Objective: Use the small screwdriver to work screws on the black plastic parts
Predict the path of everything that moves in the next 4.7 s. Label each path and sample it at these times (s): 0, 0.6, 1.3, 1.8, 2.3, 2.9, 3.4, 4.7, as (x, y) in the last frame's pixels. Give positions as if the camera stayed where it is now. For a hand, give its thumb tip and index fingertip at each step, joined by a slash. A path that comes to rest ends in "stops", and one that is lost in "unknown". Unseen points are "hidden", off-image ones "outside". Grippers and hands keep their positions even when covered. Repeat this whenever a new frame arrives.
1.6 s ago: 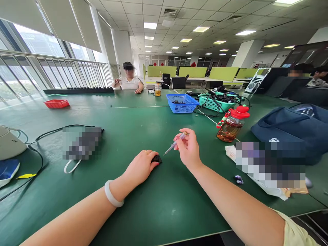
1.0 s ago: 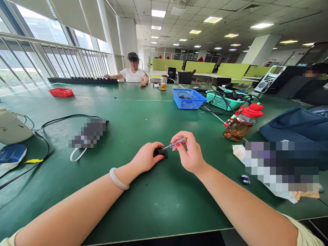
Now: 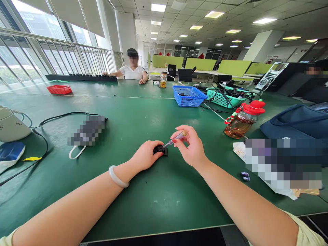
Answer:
small clear-handled screwdriver: (173, 141) (178, 137) (177, 135) (177, 136) (176, 137) (177, 137) (177, 137) (181, 132)
right hand: (174, 138)/(175, 131) (182, 131)/(182, 127) (181, 127)/(183, 125) (181, 127)/(184, 127) (179, 133)/(179, 129) (181, 128)/(183, 128) (180, 132)/(180, 127) (186, 125)/(189, 124)

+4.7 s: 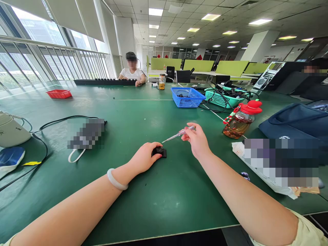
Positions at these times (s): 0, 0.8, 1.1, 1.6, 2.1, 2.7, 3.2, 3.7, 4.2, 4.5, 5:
small clear-handled screwdriver: (179, 134) (158, 163) (156, 168) (180, 136) (178, 137) (177, 138) (176, 139) (175, 140) (181, 137) (173, 141) (167, 145)
right hand: (184, 127)/(187, 125) (155, 181)/(150, 186) (153, 184)/(152, 189) (186, 128)/(186, 131) (183, 129)/(184, 128) (181, 128)/(183, 129) (176, 130)/(180, 133) (179, 131)/(182, 133) (184, 126)/(185, 126) (172, 138)/(171, 132) (168, 144)/(161, 139)

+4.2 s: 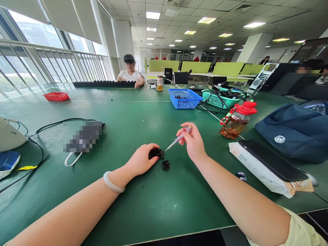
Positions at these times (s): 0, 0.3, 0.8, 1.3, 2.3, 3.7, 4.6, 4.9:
small clear-handled screwdriver: (178, 139) (170, 143) (164, 147) (172, 139) (168, 142) (166, 143) (162, 145) (165, 143)
right hand: (180, 128)/(181, 128) (169, 140)/(167, 134) (164, 146)/(158, 141) (173, 139)/(173, 130) (167, 140)/(168, 130) (168, 143)/(166, 134) (164, 145)/(160, 138) (166, 143)/(165, 136)

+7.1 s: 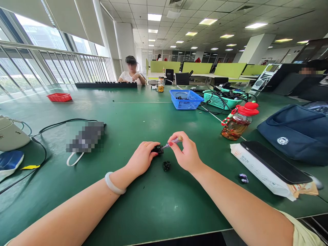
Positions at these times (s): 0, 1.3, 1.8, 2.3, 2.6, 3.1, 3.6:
small clear-handled screwdriver: (172, 143) (176, 147) (173, 145) (178, 143) stops
black plastic housing: (155, 150) (147, 154) (141, 152) (138, 149) (136, 151) (133, 154) (130, 157)
small round black plastic insert: (167, 166) (164, 161) (159, 155) stops
small round black plastic insert: (159, 150) (154, 156) (152, 156) (151, 155) (150, 155) (150, 155) (152, 158)
left hand: (156, 152)/(160, 145) (161, 162)/(161, 150) (161, 161)/(160, 148) (159, 159)/(165, 153) (156, 160)/(155, 142) (152, 160)/(147, 141) (158, 161)/(159, 144)
right hand: (171, 141)/(171, 142) (173, 139)/(173, 140) (172, 138)/(173, 138) (177, 136)/(177, 136) (181, 132)/(182, 133) stops

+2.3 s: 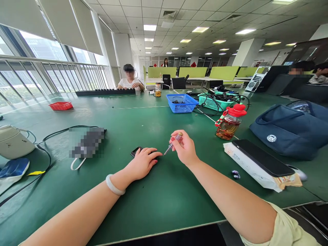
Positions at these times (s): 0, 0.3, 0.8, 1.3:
black plastic housing: (137, 152) (135, 153) (133, 156) (130, 159)
left hand: (157, 160)/(162, 154) (154, 161)/(153, 145) (150, 161)/(145, 144) (156, 162)/(157, 146)

